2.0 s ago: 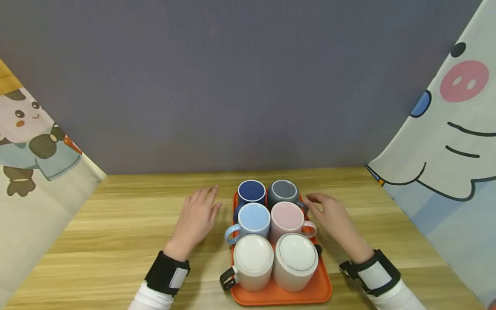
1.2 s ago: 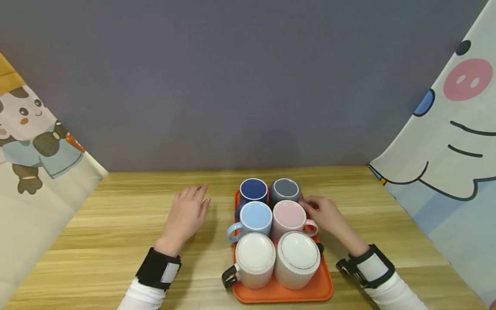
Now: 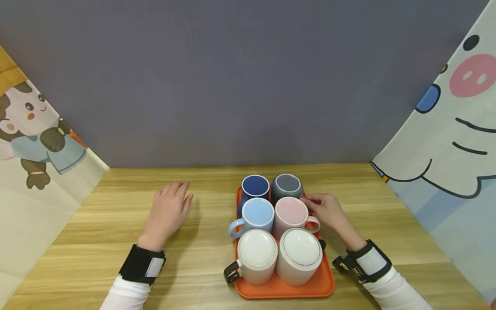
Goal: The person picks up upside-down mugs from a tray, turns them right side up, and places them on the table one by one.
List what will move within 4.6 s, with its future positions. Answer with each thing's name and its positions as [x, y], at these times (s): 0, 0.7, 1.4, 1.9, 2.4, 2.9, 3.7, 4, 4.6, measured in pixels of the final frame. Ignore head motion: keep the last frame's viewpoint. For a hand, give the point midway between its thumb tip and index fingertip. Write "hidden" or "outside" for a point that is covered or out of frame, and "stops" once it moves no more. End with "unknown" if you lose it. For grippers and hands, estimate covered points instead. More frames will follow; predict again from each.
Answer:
gray mug: [287, 186] [292, 173] [301, 158] [296, 154] [290, 148] [286, 140] [277, 136] [275, 136] [268, 140]
left hand: [191, 190] [203, 182] [226, 175] [242, 173] [257, 170] [273, 168] [281, 164] [279, 160] [271, 160]
right hand: [304, 202] [308, 187] [320, 173] [319, 168] [315, 160] [312, 153] [304, 152] [299, 154] [286, 158]

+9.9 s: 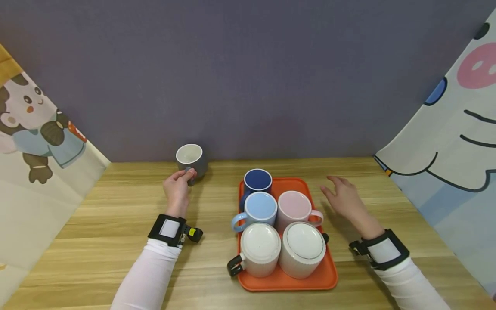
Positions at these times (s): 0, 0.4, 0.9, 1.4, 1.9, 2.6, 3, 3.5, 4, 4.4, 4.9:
left hand: [193, 169] [193, 169] [192, 171] [193, 171] [182, 166] [215, 166] [234, 179] [247, 193] [251, 199] [250, 198] [247, 199]
right hand: [329, 182] [337, 183] [338, 184] [338, 185] [335, 183] [321, 178] [314, 175] [306, 170] stops

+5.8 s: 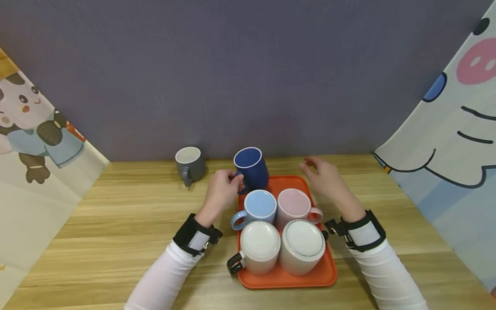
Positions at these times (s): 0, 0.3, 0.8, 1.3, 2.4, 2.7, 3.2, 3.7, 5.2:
dark blue mug: [252, 169] [252, 158] [253, 144] [260, 134] [271, 121] [277, 121] stops
left hand: [244, 179] [243, 170] [245, 157] [253, 151] [263, 143] [268, 143] [270, 143] stops
right hand: [306, 161] [304, 161] [304, 161] [303, 160] [280, 155] [280, 151] [283, 147] stops

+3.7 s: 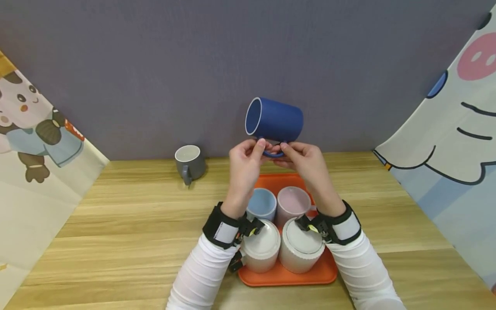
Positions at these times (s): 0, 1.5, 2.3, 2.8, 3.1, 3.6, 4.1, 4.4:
dark blue mug: [274, 120] [274, 121] [273, 121] [274, 120] [274, 121] [270, 121] [252, 122] [246, 124]
left hand: [270, 142] [270, 142] [270, 143] [271, 143] [271, 144] [269, 144] [244, 148] [228, 152]
right hand: [281, 146] [282, 146] [282, 146] [283, 146] [284, 144] [288, 136] [267, 131] [257, 130]

